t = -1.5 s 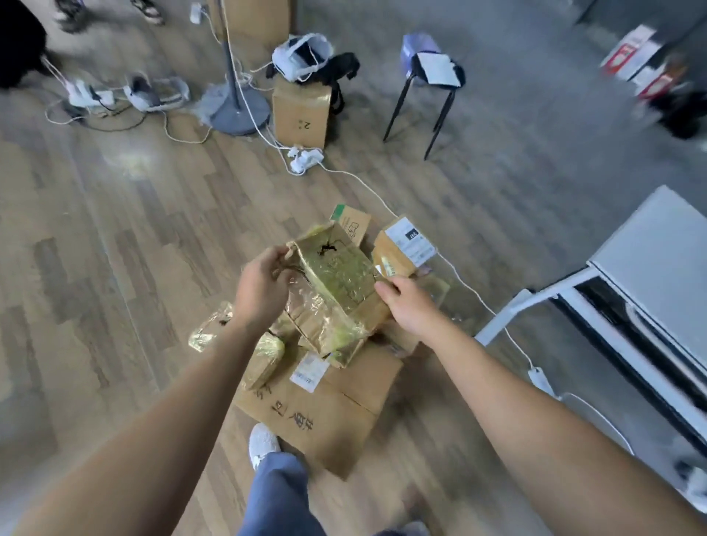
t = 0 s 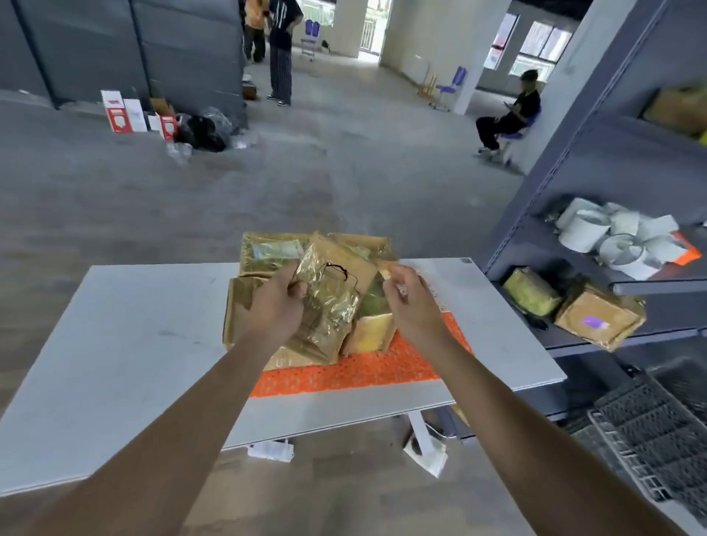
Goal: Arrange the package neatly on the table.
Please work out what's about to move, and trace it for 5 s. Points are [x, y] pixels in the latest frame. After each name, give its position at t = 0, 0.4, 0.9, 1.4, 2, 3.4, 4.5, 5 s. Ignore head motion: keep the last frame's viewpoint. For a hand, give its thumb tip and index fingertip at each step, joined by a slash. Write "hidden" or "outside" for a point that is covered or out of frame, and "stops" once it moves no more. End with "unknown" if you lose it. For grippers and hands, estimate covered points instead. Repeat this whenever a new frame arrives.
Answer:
small taped box with torn slit: [329, 296] [402, 241] [446, 268] [414, 304] [401, 301] stops
left hand: [294, 283]/[306, 277] [378, 229]/[379, 227] [438, 248]/[422, 244] [382, 274]/[378, 257] [395, 284]/[375, 260] [390, 348]/[369, 331] unknown
right hand: [384, 281]/[385, 269] [421, 242]/[428, 226] [452, 242]/[453, 237] [424, 283]/[420, 271] [410, 273]/[412, 265] [402, 320]/[392, 311] unknown

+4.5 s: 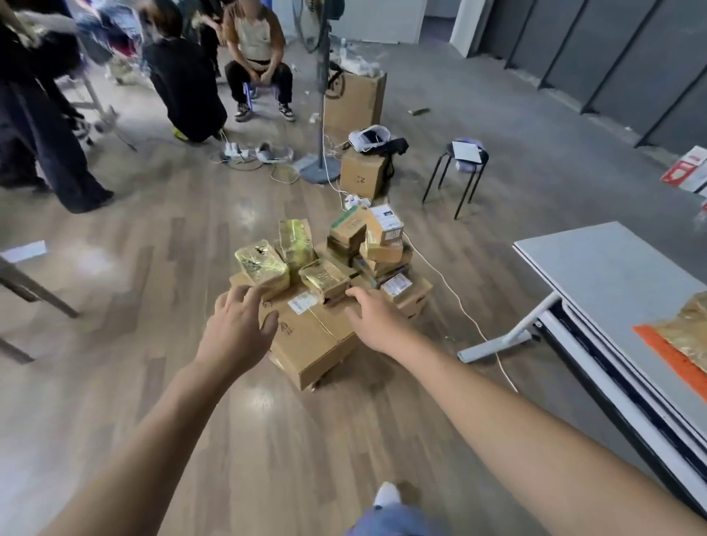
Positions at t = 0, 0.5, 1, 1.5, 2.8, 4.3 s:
oblong box wrapped in yellow tape: [262, 267] [262, 267] [262, 267] [267, 271] [358, 324] outside
left hand: [275, 316]/[262, 292] [248, 248]/[243, 236] [260, 228]/[259, 224] [253, 248]/[253, 249] [342, 276]/[331, 268] outside
right hand: [347, 303]/[347, 292] [308, 241]/[312, 238] [290, 229]/[294, 230] [278, 263]/[286, 273] [404, 339]/[401, 355] outside

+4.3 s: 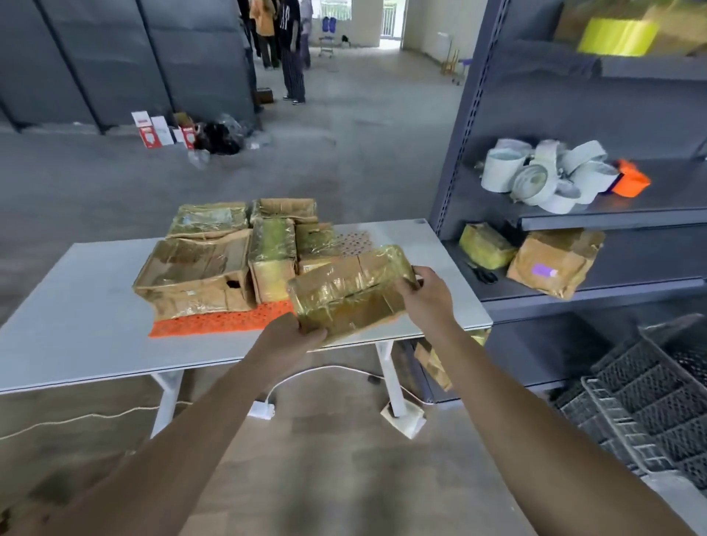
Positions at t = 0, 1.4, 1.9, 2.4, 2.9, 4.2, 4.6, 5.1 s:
oblong box wrapped in yellow tape: [353, 293] [362, 217] [353, 234] [355, 238] [368, 223] [352, 232] [352, 226] [354, 221]
left hand: [319, 332]/[300, 345] [340, 195]/[340, 203] [332, 219]/[317, 207] [328, 222]/[326, 206] [331, 221]/[321, 207] [329, 224]/[326, 204] [325, 213]/[322, 198] [308, 212]/[305, 191]
right hand: [396, 276]/[406, 271] [355, 186]/[359, 182] [340, 200]/[337, 199] [340, 201]/[338, 197] [379, 190]/[384, 175] [380, 201]/[383, 201] [365, 199]/[366, 195] [336, 204]/[337, 203]

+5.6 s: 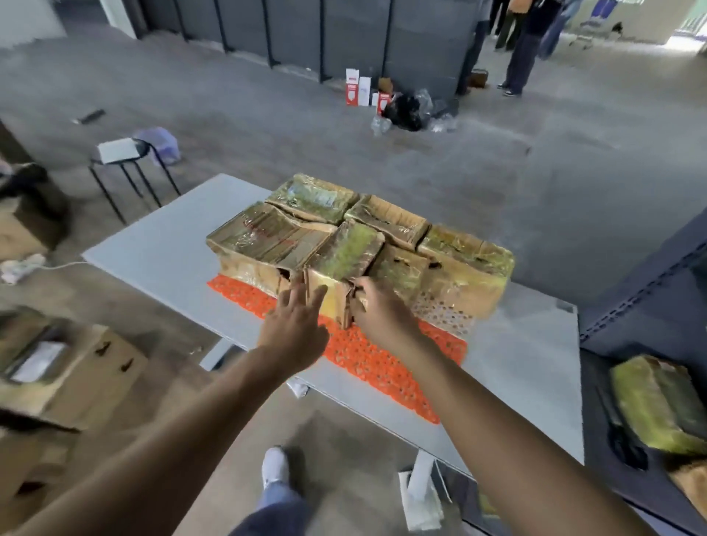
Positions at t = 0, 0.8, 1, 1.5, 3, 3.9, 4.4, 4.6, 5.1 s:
left hand: [324, 322]/[322, 279] outside outside outside outside outside outside outside outside
right hand: [353, 296]/[355, 278] outside outside outside outside outside outside outside outside

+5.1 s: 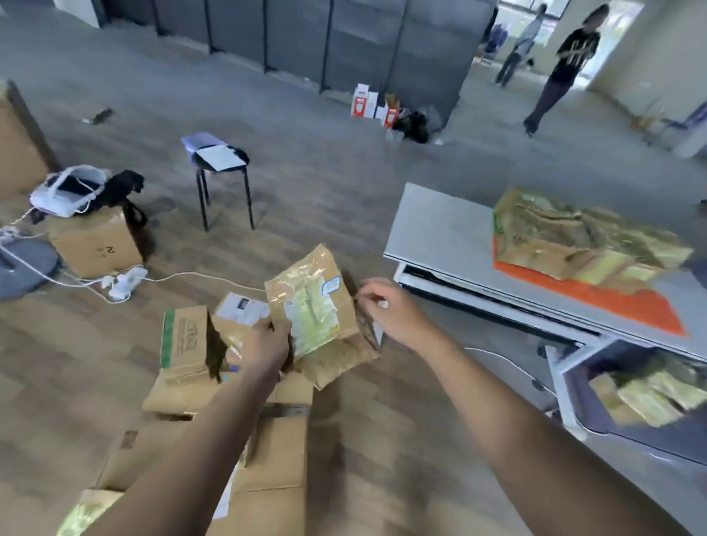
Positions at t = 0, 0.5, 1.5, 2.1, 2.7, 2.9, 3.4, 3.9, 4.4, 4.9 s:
dented brown box with white and blue labels: [318, 315] [526, 339] [668, 294] [681, 283] [636, 282] [637, 284] [630, 284] [632, 284] [642, 282] [642, 274]
left hand: [285, 318]/[287, 339] [517, 349]/[523, 346] [695, 258]/[664, 277] outside [679, 267]/[669, 257] [685, 271]/[675, 256] [685, 274]/[673, 254] [683, 276]/[675, 253] [677, 261]/[668, 246] [664, 252]/[654, 241]
right hand: [360, 304]/[353, 305] [605, 308]/[607, 279] outside outside [693, 263]/[687, 269] [699, 268]/[692, 270] [695, 262]/[686, 269] [696, 264]/[689, 267] [699, 256]/[692, 258] [688, 251]/[676, 247]

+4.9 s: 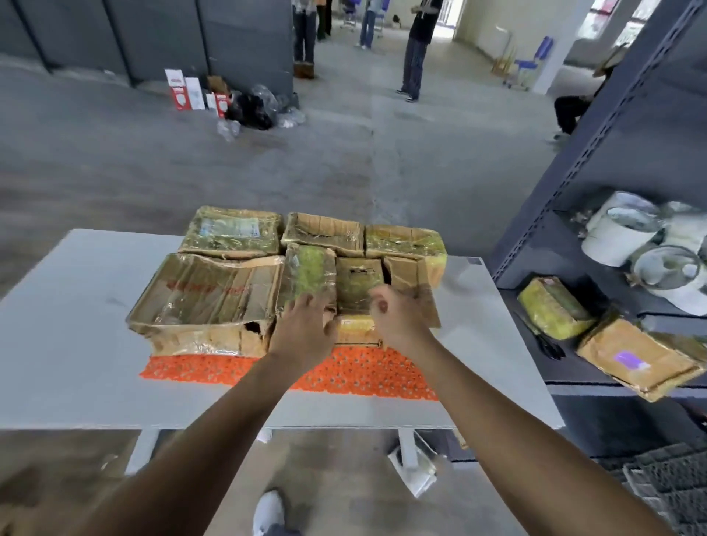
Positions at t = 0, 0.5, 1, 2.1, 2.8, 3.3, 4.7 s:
small squat taped cardboard box: hidden outside outside outside outside outside [287, 438]
left hand: [332, 317]/[329, 292] outside unknown
right hand: [374, 302]/[368, 291] [150, 482]/[144, 456] unknown

